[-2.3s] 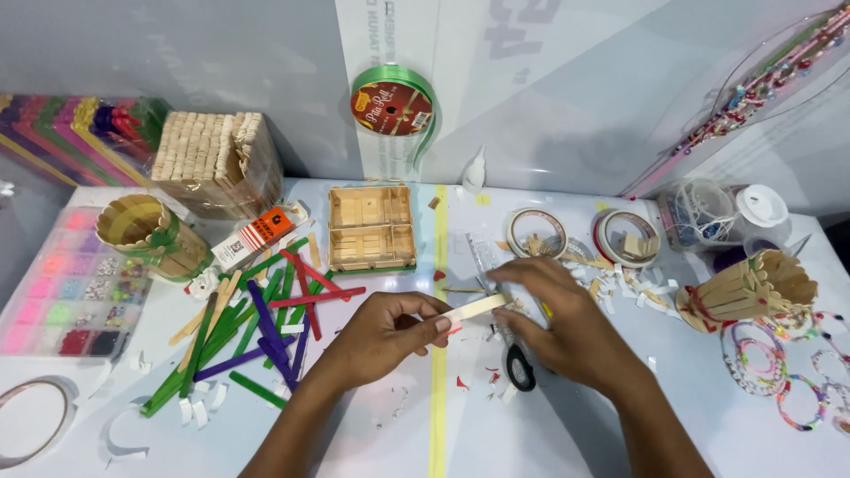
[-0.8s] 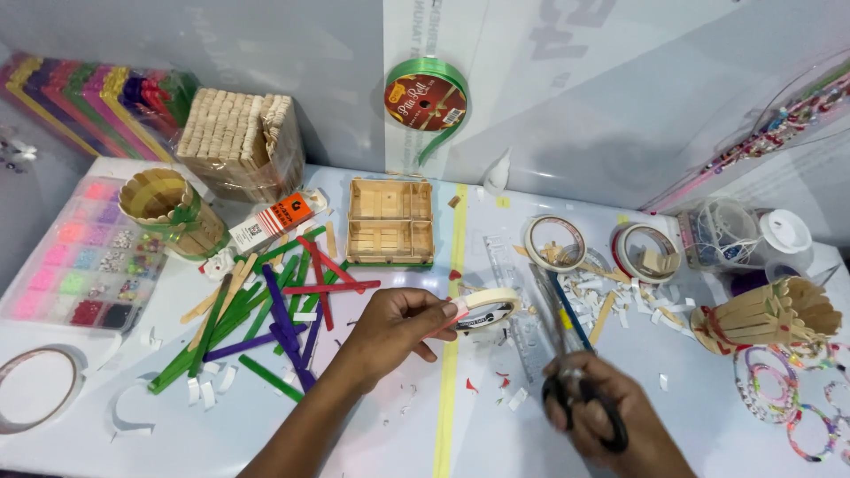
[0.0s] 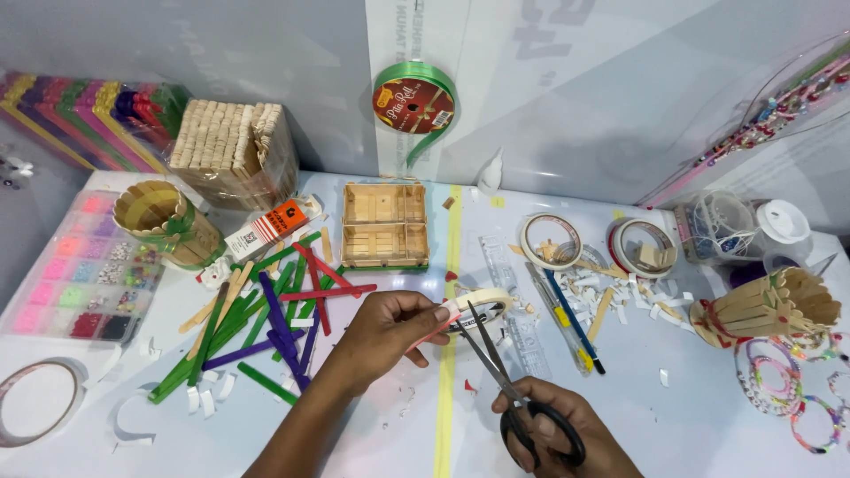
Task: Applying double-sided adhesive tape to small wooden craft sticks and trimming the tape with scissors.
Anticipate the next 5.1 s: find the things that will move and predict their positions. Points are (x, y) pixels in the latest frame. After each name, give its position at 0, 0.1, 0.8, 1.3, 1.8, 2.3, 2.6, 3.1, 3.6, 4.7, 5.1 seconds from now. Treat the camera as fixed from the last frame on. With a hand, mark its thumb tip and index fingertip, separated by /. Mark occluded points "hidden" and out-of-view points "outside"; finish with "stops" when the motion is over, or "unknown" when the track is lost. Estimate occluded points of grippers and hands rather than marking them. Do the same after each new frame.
black-handled scissors: (510, 388) (511, 388) (509, 385) (494, 378) (493, 376) (492, 371) (515, 374) (560, 316) (562, 311) (537, 303) (522, 310)
cream double-sided tape roll: (483, 308) (482, 308) (497, 327) (520, 327) (525, 326) (518, 321) (493, 303) (441, 305) stops
short red craft stick piece: (438, 324) (438, 323) (444, 345) (461, 347) (461, 350) (453, 350) (443, 335) hidden hidden (454, 316) (448, 319)
left hand: (446, 312)/(446, 326) (444, 311)/(441, 329) (458, 328)/(456, 346) (464, 335)/(465, 353) (470, 337)/(468, 355) (466, 334)/(466, 349) (449, 322)/(445, 343) (425, 372)/(417, 366) (435, 371)/(418, 370) (493, 317)/(477, 289) (503, 305)/(505, 305)
right hand: (531, 407)/(492, 405) (533, 406)/(493, 408) (524, 402)/(490, 399) (501, 400)/(477, 390) (498, 398)/(477, 388) (493, 396)/(477, 382) (536, 399)/(492, 384) (569, 356)/(582, 308) (577, 344)/(604, 295) (554, 327)/(581, 281) (537, 334)/(559, 285)

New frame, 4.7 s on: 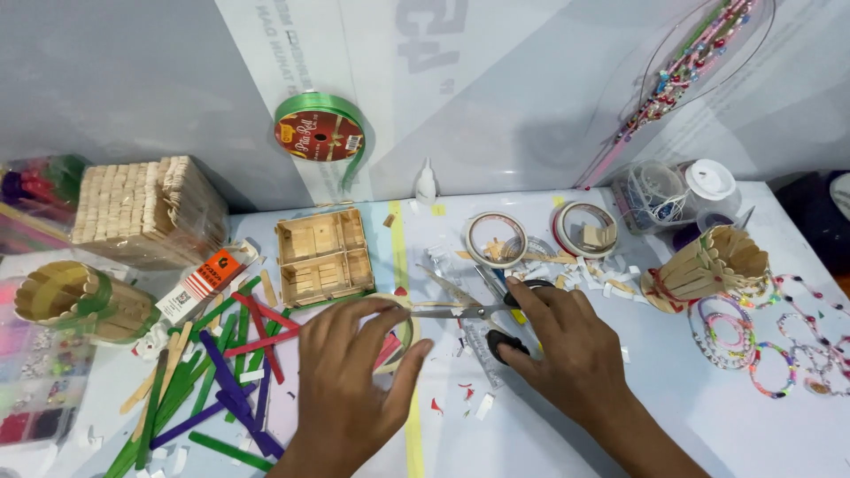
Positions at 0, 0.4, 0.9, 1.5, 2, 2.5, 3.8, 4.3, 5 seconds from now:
black-handled scissors: (478, 312) (463, 323) (479, 363) (454, 368) (437, 391) stops
short red craft stick piece: (385, 349) (382, 351) (380, 354) (371, 360) (356, 372) (342, 383) (376, 353) (393, 335) (435, 324)
left hand: (426, 341)/(405, 316) (437, 325)/(439, 325) (392, 301)/(393, 286) (395, 307)/(401, 300) (422, 322)/(436, 318) (446, 347)/(463, 344) (361, 375)/(349, 365) (387, 349)/(391, 351) (430, 339)/(430, 340)
right hand: (501, 332)/(514, 283) (486, 342)/(493, 292) (492, 400)/(495, 361) (481, 400)/(477, 366) (464, 363)/(461, 341) (457, 349)/(450, 337) (620, 288)/(605, 274) (614, 298)/(594, 289) (540, 302)/(536, 297)

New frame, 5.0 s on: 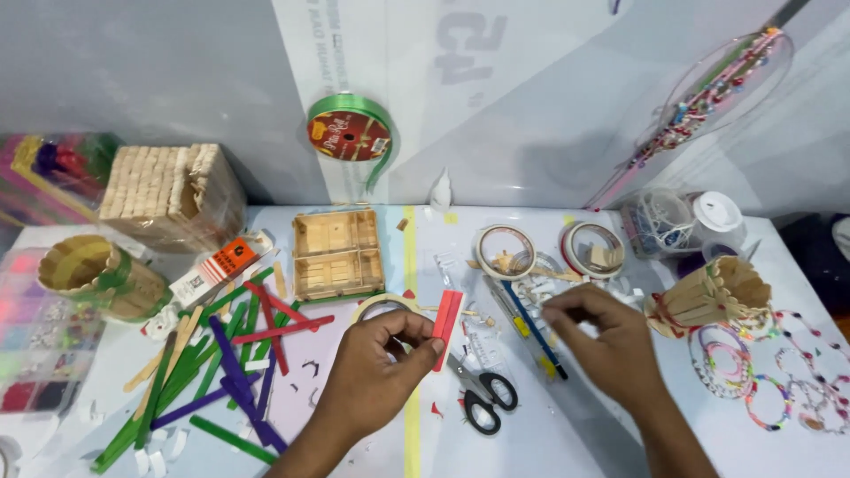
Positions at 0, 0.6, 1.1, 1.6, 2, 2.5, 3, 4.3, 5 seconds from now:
short red craft stick piece: (445, 328) (459, 349) (445, 356) (423, 335) (433, 326) (445, 320) (445, 325) (462, 321) (431, 328)
left hand: (439, 343)/(438, 343) (460, 344)/(458, 323) (436, 321)/(436, 328) (403, 303)/(406, 309) (399, 303)/(405, 311) (405, 308)/(412, 316) (410, 315)/(412, 315) (441, 335)/(440, 337) (432, 333)/(433, 326)
right hand: (548, 316)/(543, 311) (462, 336)/(467, 339) (443, 352)/(450, 362) (440, 366)/(447, 370) (461, 341)/(464, 349) (478, 327)/(477, 334) (476, 328)/(474, 336) (489, 311)/(490, 317) (448, 355)/(444, 350)

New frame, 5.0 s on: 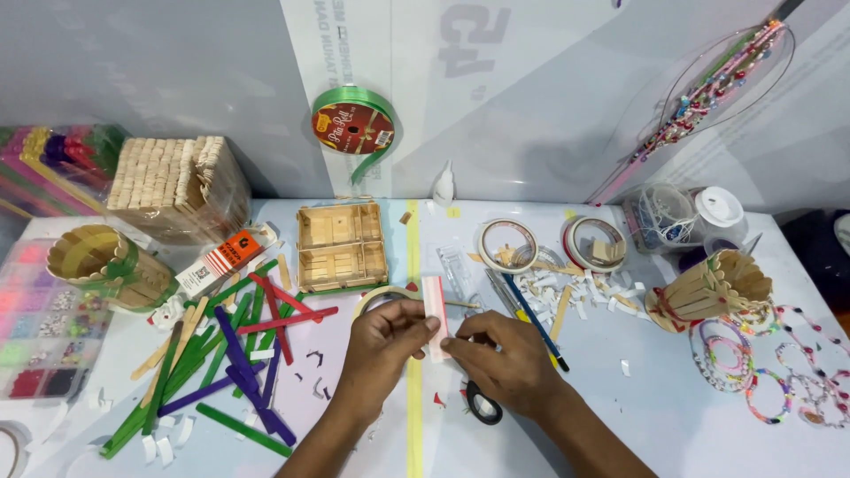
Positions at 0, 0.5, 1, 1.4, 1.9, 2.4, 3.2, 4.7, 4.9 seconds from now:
black-handled scissors: (478, 394) (478, 394) (478, 394) (478, 394) (478, 394) (478, 394) (461, 360) (442, 350) (443, 349)
short red craft stick piece: (434, 317) (452, 322) (458, 329) (455, 336) (469, 311) (418, 299) (371, 277) (402, 295) (401, 295)
left hand: (435, 323)/(436, 316) (449, 334)/(450, 338) (457, 340)/(453, 347) (463, 333)/(459, 348) (442, 326)/(439, 332) (417, 303)/(422, 307) (371, 280)/(377, 282) (405, 299)/(407, 310) (404, 299)/(405, 312)
right hand: (451, 344)/(447, 338) (464, 317)/(467, 315) (469, 318)/(470, 323) (462, 323)/(461, 331) (502, 294)/(493, 299) (446, 330)/(450, 336) (485, 396)/(472, 362) (460, 394)/(450, 341) (460, 393)/(451, 340)

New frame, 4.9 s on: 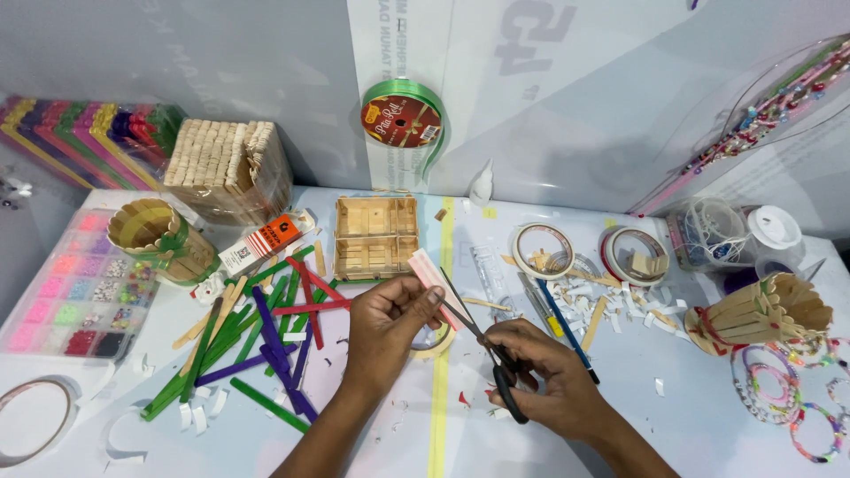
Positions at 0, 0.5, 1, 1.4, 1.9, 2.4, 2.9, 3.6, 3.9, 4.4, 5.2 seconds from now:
short red craft stick piece: (437, 288) (437, 288) (438, 289) (440, 291) (441, 295) (460, 311) (461, 312) (472, 323) (472, 322) (476, 330) (479, 338)
left hand: (440, 292)/(439, 305) (440, 293)/(441, 304) (439, 294)/(438, 305) (444, 297)/(441, 307) (434, 290)/(437, 293) (449, 308)/(448, 309) (452, 306)/(450, 310) (465, 317)/(458, 324) (468, 319)/(462, 325) (472, 321)/(468, 328) (473, 321)/(471, 324)
right hand: (488, 392)/(482, 338) (488, 393)/(482, 336) (496, 381)/(487, 331) (501, 374)/(489, 329) (509, 377)/(488, 333) (494, 387)/(487, 327) (506, 377)/(490, 327) (495, 378)/(490, 322) stops

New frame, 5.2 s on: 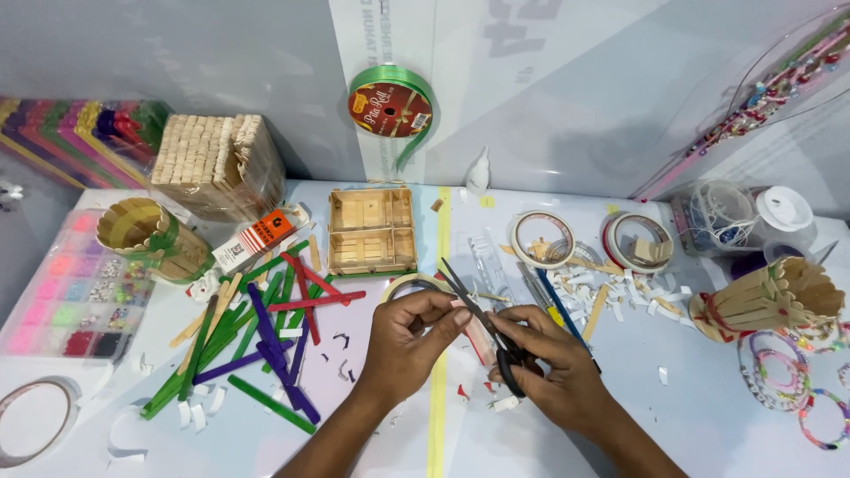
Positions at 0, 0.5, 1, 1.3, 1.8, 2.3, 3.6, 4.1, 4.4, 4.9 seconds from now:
black-handled scissors: (489, 325) (490, 333) (495, 342) (497, 344) (497, 313) (461, 303) (458, 302) (430, 279) (441, 292) (491, 327)
short red craft stick piece: (474, 332) (450, 341) (436, 354) (434, 355) (436, 315) (471, 331) (458, 326) (424, 308) (446, 300) (474, 332)
left hand: (468, 315)/(466, 318) (463, 316)/(465, 313) (465, 327)/(468, 328) (464, 330)/(469, 327) (445, 302)/(445, 309) (479, 327)/(485, 327) (468, 323)/(470, 327) (435, 289)/(444, 281) (453, 302)/(460, 296) (480, 333)/(486, 333)
right hand: (492, 372)/(487, 314) (500, 384)/(490, 323) (513, 391)/(490, 333) (512, 394)/(489, 335) (511, 359)/(513, 304) (481, 370)/(486, 322) (593, 305)/(581, 292) (660, 297)/(648, 285) (504, 361)/(511, 297) (474, 349)/(479, 335)

